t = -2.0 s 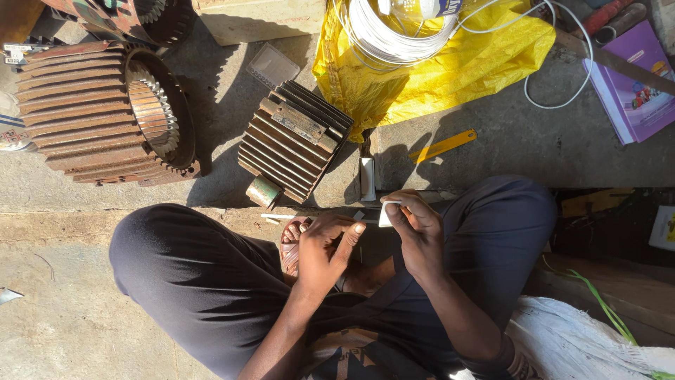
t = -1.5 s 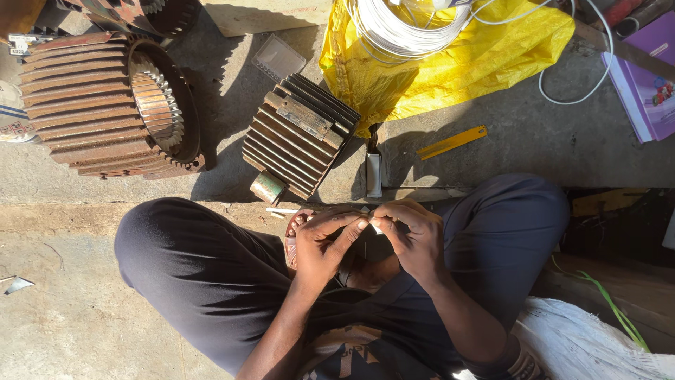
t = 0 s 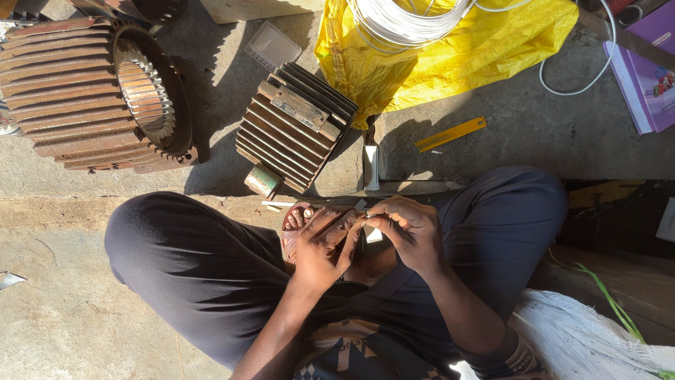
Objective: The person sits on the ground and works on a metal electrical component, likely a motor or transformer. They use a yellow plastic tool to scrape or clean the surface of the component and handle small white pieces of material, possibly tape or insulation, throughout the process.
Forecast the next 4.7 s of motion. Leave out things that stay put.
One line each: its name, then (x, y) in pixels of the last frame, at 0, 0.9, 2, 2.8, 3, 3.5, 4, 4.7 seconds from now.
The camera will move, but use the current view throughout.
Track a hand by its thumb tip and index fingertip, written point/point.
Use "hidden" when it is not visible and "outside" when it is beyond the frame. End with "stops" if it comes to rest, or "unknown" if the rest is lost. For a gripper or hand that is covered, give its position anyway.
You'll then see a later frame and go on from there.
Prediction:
yellow flat blade tool: (450, 134) (450, 134) (450, 134) (450, 134) (450, 134) (450, 134) (485, 116) (510, 135)
small white insulation piece: (372, 230) (374, 229) (374, 231) (364, 218) (363, 219) (395, 163) (421, 120) (412, 118)
left hand: (357, 226)/(360, 214) (366, 232)/(366, 219) (368, 230)/(363, 220) (356, 230)/(360, 212) (351, 239)/(355, 217) (414, 168)/(417, 154) (416, 139)/(427, 127) (413, 145)/(421, 128)
right hand: (370, 221)/(371, 212) (373, 224)/(375, 215) (373, 224)/(372, 217) (375, 221)/(374, 212) (379, 218)/(379, 208) (446, 161)/(440, 115) (442, 170)/(445, 126) (437, 146)/(457, 145)

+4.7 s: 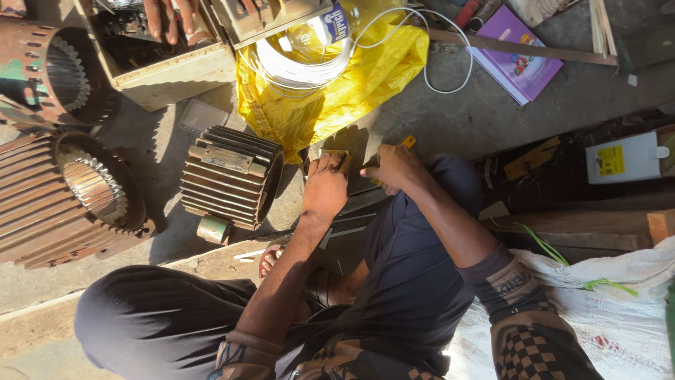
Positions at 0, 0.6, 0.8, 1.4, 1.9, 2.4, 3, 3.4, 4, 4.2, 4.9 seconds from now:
yellow flat blade tool: (402, 148) (372, 136) (372, 134) (372, 144) (379, 137) (377, 130) (379, 124) (383, 141) (399, 140) (380, 172) (373, 180)
left hand: (344, 178)/(346, 162) (355, 184)/(344, 174) (358, 183)/(350, 164) (353, 188)/(350, 161) (349, 189)/(353, 162) (349, 186)/(350, 164) (349, 189)/(351, 166) (348, 190)/(351, 173) (349, 161)/(346, 156) (350, 132)/(351, 134) (345, 146)/(348, 137)
right hand: (364, 173)/(381, 167) (381, 161)/(380, 155) (390, 153)/(387, 151) (376, 164)/(378, 171) (367, 154)/(367, 155) (362, 159)/(366, 158) (363, 149)/(365, 148) (365, 163)/(367, 161) (375, 147)/(374, 147) (368, 168)/(370, 162) (365, 174)/(359, 165)

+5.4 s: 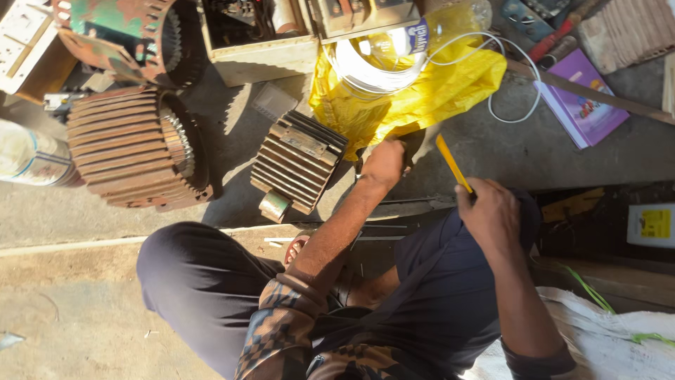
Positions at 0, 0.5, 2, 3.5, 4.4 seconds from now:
yellow flat blade tool: (454, 165) (468, 164) (422, 212) (449, 149) (458, 157)
left hand: (402, 159)/(402, 154) (406, 153)/(409, 142) (409, 151)/(407, 146) (401, 193)/(403, 188) (405, 205)/(405, 195)
right hand: (458, 186)/(467, 181) (455, 161)/(463, 155) (420, 198)/(412, 182) (420, 164)/(427, 158) (427, 170)/(427, 168)

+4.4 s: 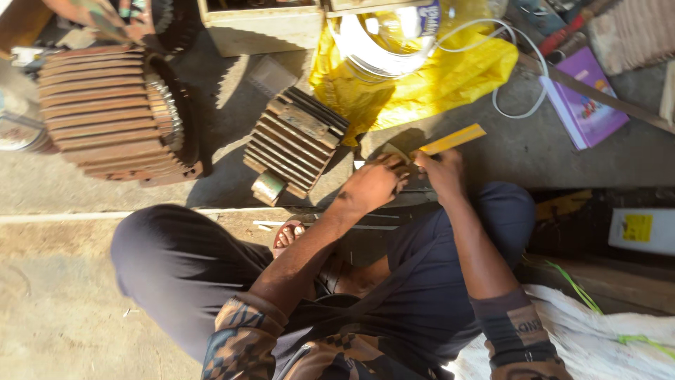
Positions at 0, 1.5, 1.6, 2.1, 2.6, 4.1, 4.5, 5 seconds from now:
yellow flat blade tool: (449, 141) (458, 140) (453, 142) (444, 134) (449, 128) (442, 129) (445, 128) (442, 169)
left hand: (393, 190)/(393, 180) (393, 170)/(401, 157) (405, 180)/(404, 160) (411, 197)/(407, 161) (409, 195)/(392, 170) (410, 192)/(397, 165) (409, 188)/(396, 166) (393, 129)/(396, 122)

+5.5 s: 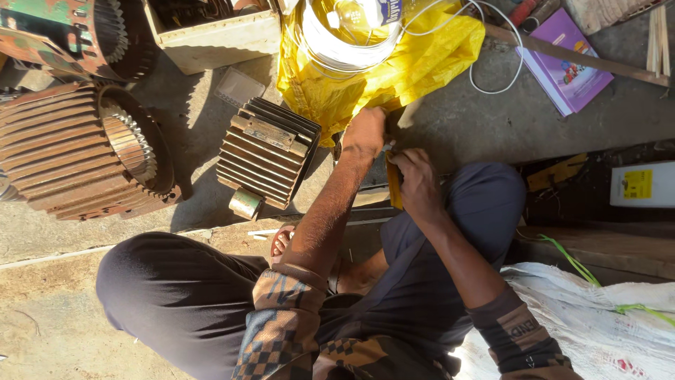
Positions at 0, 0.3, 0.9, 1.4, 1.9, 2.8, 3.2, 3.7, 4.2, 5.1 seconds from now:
yellow flat blade tool: (394, 184) (411, 175) (399, 185) (421, 141) (419, 133) stops
small white insulation piece: (387, 146) (387, 147) (389, 145) (390, 147) (374, 175) (338, 239) (335, 231) (337, 234) (335, 236) (309, 222)
left hand: (379, 135)/(382, 122) (382, 135)/(381, 123) (386, 135)/(385, 122) (379, 147)/(390, 135) (391, 164)/(394, 151) (331, 235)/(328, 234) (332, 236)/(332, 225) (335, 239)/(335, 225) (334, 241)/(339, 235) (312, 235)/(308, 225)
right hand: (402, 170)/(392, 156) (397, 165)/(397, 155) (400, 174)/(395, 160) (404, 152)/(407, 150) (410, 157)/(413, 148) (334, 246)/(339, 232) (336, 243)/(342, 228) (336, 249)/(341, 232) (333, 255)/(337, 237) (323, 238)/(318, 219)

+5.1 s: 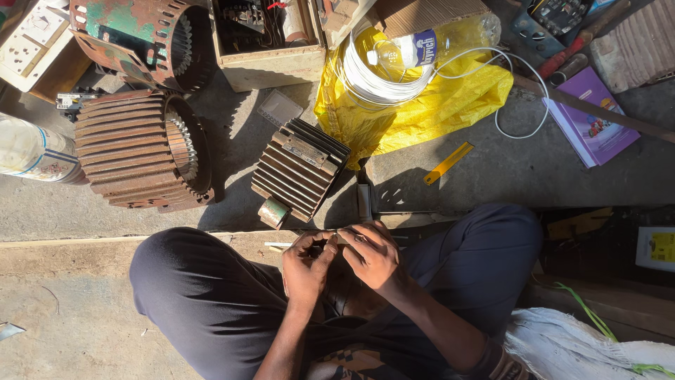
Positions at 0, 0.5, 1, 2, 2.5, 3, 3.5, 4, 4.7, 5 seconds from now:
small white insulation piece: (333, 232) (345, 212) (325, 197) hidden hidden hidden hidden hidden hidden hidden
left hand: (334, 245)/(332, 235) (315, 235)/(317, 227) (293, 230)/(293, 225) (294, 232)/(286, 224) (293, 230)/(286, 222) (303, 233)/(297, 227) (241, 184)/(234, 175) (259, 149)/(263, 149) (256, 156)/(257, 152) (254, 163)/(254, 155)
right hand: (344, 249)/(342, 231) (336, 214)/(339, 205) (325, 199)/(327, 195) (326, 197)/(325, 191) (325, 201)/(327, 199) (324, 201)/(329, 199) (330, 200)/(334, 196) (325, 198)/(330, 193) (331, 192)/(333, 188) (333, 192)/(332, 185)

